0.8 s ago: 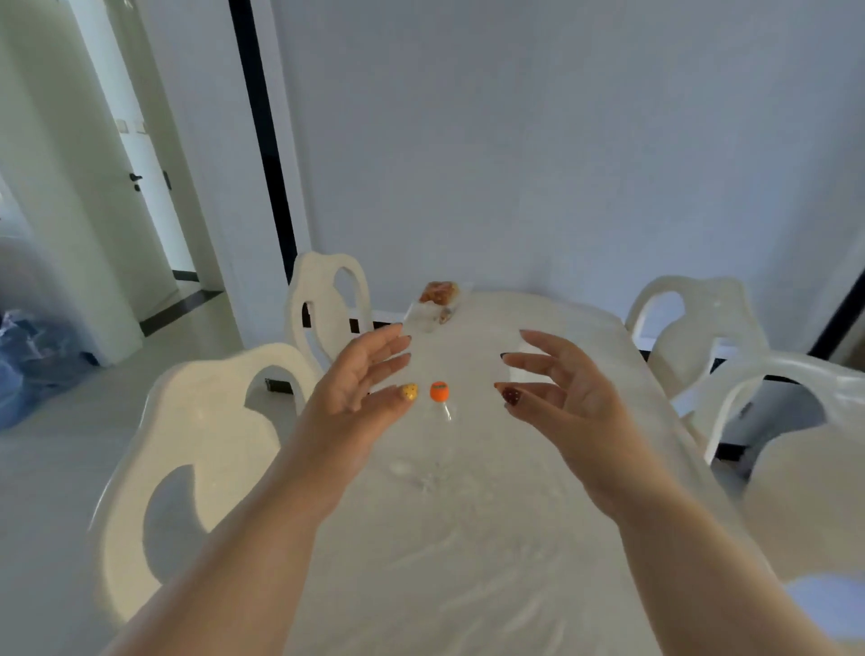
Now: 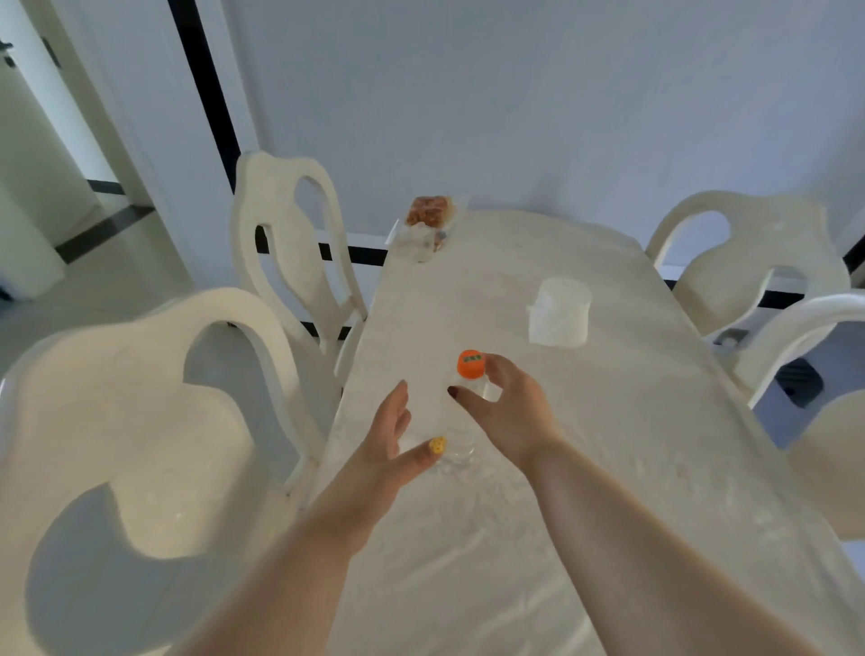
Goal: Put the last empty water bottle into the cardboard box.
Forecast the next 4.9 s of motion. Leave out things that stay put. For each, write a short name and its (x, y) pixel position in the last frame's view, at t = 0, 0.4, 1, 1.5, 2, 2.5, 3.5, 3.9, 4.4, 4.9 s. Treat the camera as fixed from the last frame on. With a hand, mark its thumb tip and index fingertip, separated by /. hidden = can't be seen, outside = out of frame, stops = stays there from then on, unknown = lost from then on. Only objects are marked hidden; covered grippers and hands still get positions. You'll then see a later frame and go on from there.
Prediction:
clear plastic bottle with orange cap: (462, 413) (460, 417) (537, 386) outside hidden hidden outside outside outside outside
left hand: (444, 442)/(407, 377) (410, 436)/(394, 395) (388, 403)/(450, 429) (722, 537)/outside unknown
right hand: (453, 387)/(468, 360) (450, 375)/(458, 374) (580, 283)/(573, 287) unknown

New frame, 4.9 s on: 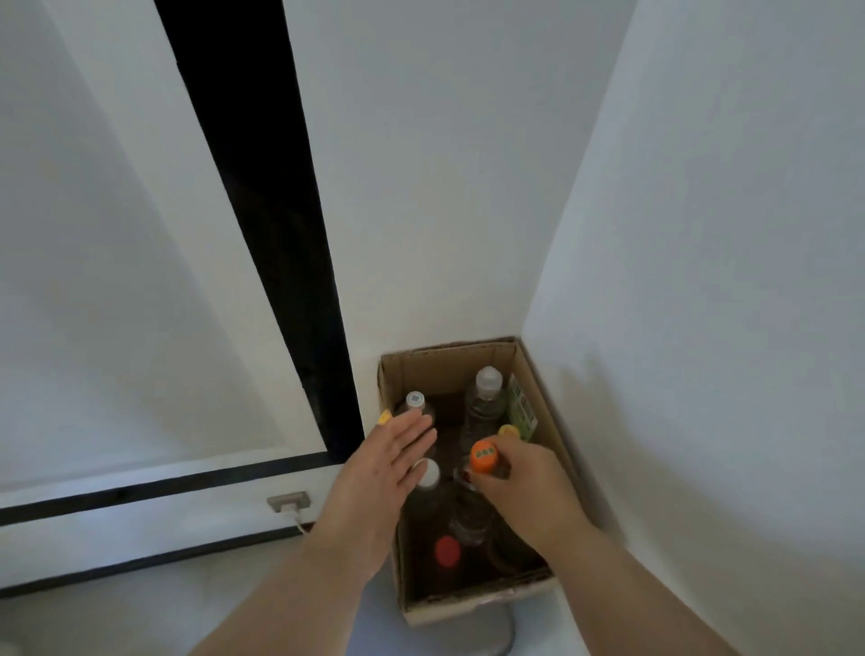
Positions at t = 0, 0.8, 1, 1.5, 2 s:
clear plastic bottle with orange cap: (473, 500) (470, 514) (468, 513) (471, 528) (471, 528)
left hand: (390, 425)/(425, 410) (385, 432)/(415, 420) stops
right hand: (468, 473)/(474, 470) (470, 492)/(475, 488) (466, 489)/(471, 485) (474, 512)/(471, 500) (476, 514)/(455, 476)

